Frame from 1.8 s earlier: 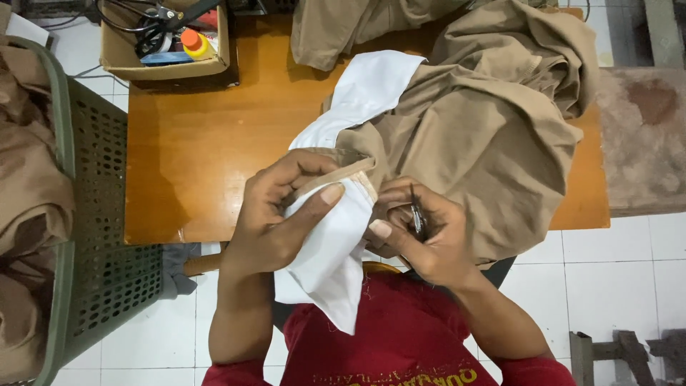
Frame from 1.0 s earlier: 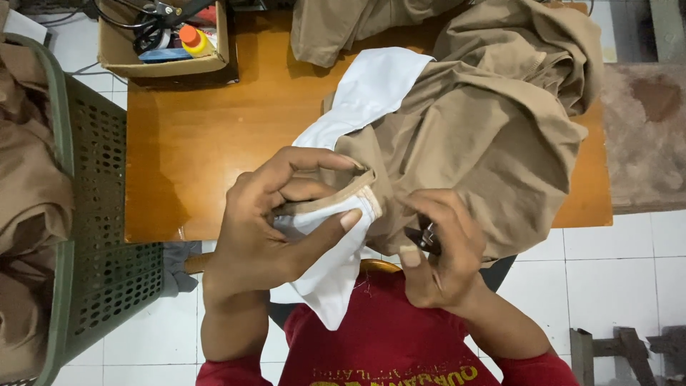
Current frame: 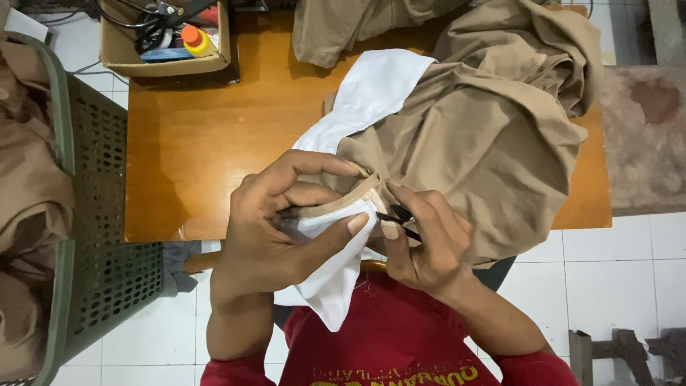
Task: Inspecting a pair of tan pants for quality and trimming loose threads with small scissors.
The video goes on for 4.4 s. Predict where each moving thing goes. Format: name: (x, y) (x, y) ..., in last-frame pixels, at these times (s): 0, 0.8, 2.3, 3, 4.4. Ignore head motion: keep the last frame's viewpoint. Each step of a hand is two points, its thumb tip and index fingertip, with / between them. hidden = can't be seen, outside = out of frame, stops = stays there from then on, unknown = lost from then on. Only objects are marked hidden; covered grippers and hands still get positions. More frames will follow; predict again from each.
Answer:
small black thread scissors: (401, 221) (398, 228) (423, 242) (441, 245) (454, 215)
left hand: (367, 216)/(349, 172) (366, 215)/(349, 172) (370, 211)/(358, 176) (372, 211)/(358, 176) (385, 213)/(364, 196)
right hand: (393, 225)/(397, 185) (393, 237)/(410, 211) (414, 211)/(402, 211) (391, 224)/(413, 210) (419, 211)/(424, 207)

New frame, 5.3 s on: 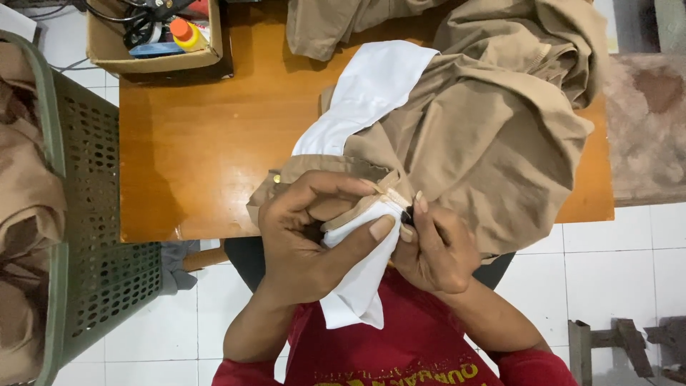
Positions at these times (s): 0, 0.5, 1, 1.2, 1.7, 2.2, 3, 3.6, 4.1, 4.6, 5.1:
tan pants with white pocket linings: (457, 148) (460, 148) (463, 149) (461, 151) (469, 152) (461, 150) (452, 148) (450, 146) (449, 145) (440, 141) (446, 143)
small black thread scissors: (408, 217) (406, 216) (436, 217) (426, 213) (443, 210) (392, 200) (416, 195) (428, 131) (436, 117) (400, 232) (496, 182)
left hand: (387, 224)/(370, 191) (387, 222)/(367, 188) (375, 213)/(358, 177) (369, 210)/(357, 174) (352, 186)/(346, 148) (338, 167)/(329, 135) (293, 70)/(286, 39) (235, 123)/(218, 115) (305, 197)/(311, 206) (337, 176)/(338, 165) (337, 133)/(342, 98)
right hand: (414, 226)/(422, 204) (411, 224)/(419, 205) (434, 230)/(434, 187) (387, 215)/(395, 181) (398, 203)/(401, 209) (347, 209)/(360, 182) (365, 201)/(379, 178) (383, 130)/(403, 125) (395, 114)/(416, 104) (379, 216)/(388, 226) (461, 162)/(484, 200)

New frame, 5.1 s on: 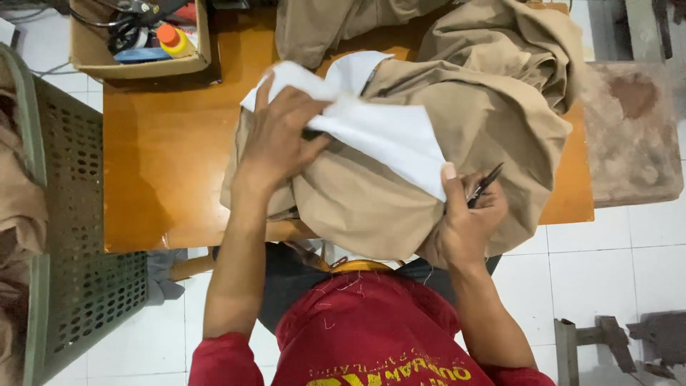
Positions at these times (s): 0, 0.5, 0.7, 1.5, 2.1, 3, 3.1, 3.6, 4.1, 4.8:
tan pants with white pocket linings: (434, 150) (438, 153) (435, 153) (432, 147) (425, 149) (423, 155) (425, 155) (421, 175) (414, 167) (414, 165)
small black thread scissors: (482, 188) (496, 177) (498, 182) (403, 240) (365, 252) (514, 202) (511, 219) (521, 195) (493, 115) (554, 109)
left hand: (327, 140)/(332, 106) (329, 161)/(295, 178) (322, 165)/(305, 176) (305, 264)/(279, 247) (247, 186)/(224, 179) (290, 206)/(294, 196) (293, 193)/(290, 214) (360, 150)/(367, 147) (302, 174)/(288, 181) (316, 194)/(312, 152)
right hand: (449, 168)/(471, 205) (465, 153)/(483, 183) (471, 155)/(492, 186) (363, 239)/(393, 242) (351, 258)/(352, 251) (475, 160)/(491, 212) (476, 180)/(491, 229) (443, 196)/(483, 132) (432, 104)/(447, 90) (505, 88)/(506, 95)

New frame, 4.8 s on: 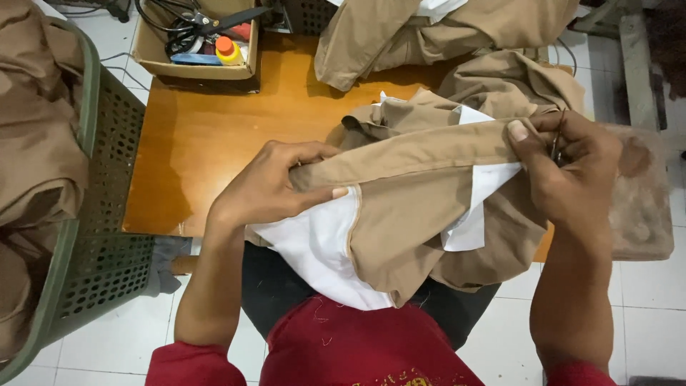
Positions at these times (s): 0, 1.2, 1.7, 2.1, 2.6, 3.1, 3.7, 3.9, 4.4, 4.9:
tan pants with white pocket linings: (431, 180) (438, 175) (441, 174) (444, 173) (444, 171) (445, 171) (449, 169) stops
small black thread scissors: (557, 147) (508, 199) (501, 206) (521, 186) (517, 173) (531, 171) (523, 188) (515, 191) (496, 214) (497, 222)
left hand: (342, 193)/(341, 157) (346, 220)/(346, 194) (341, 202)/(340, 193) (341, 202)/(337, 206) (333, 211)/(333, 213) (349, 212)/(347, 210) (402, 218)/(397, 200) (402, 216)/(395, 216) (388, 228)/(392, 211) (391, 228)/(396, 201)
right hand: (516, 125)/(517, 130) (471, 204)/(472, 174) (487, 188)/(476, 174) (473, 175)/(480, 178) (474, 175)/(475, 188) (486, 176)/(488, 183) (475, 192)/(480, 203) (471, 196)/(475, 202) (448, 212)/(452, 215) (452, 206)/(453, 191)

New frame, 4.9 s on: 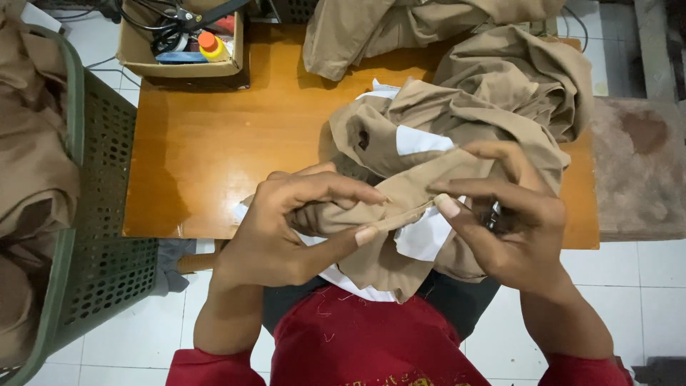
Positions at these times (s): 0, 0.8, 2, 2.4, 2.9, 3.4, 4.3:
small black thread scissors: (492, 217) (433, 267) (413, 281) (409, 276) (411, 261) (425, 255) hidden
left hand: (375, 230)/(380, 201) (371, 235)/(380, 197) (379, 226)/(380, 189) (376, 214)/(372, 184) (376, 217)/(376, 178) (363, 214)/(354, 183) (371, 237)/(345, 216)
right hand: (444, 201)/(445, 186) (407, 237)/(387, 222) (394, 231)/(394, 233) (395, 225)/(399, 225) (405, 224)/(393, 219) (407, 209)/(409, 216) (400, 228)/(401, 229)

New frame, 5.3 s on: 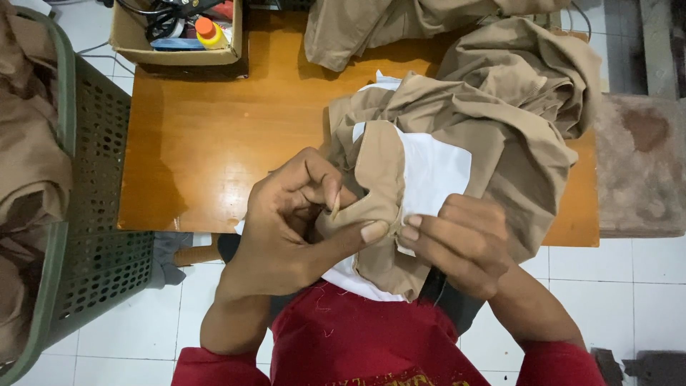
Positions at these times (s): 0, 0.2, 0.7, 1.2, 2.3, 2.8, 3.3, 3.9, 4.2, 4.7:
tan pants with white pocket linings: (450, 153) (448, 152) (448, 149) (449, 148) (461, 153) stops
small black thread scissors: hidden (442, 273) (445, 273) (440, 256) (422, 222) stops
left hand: (379, 228)/(336, 211) (378, 228)/(333, 214) (387, 218)/(329, 215) (388, 206)/(326, 219) (402, 215)/(338, 230) (403, 213)/(337, 222) (402, 209)/(352, 212) stops
right hand: (404, 227)/(409, 226) (403, 244)/(422, 224) (418, 224)/(417, 222) (432, 269)/(434, 230) (425, 231)/(430, 206) (423, 225)/(432, 203) (429, 223)/(438, 203) (428, 229)/(436, 207) (431, 228)/(439, 210) (431, 227)/(434, 216)

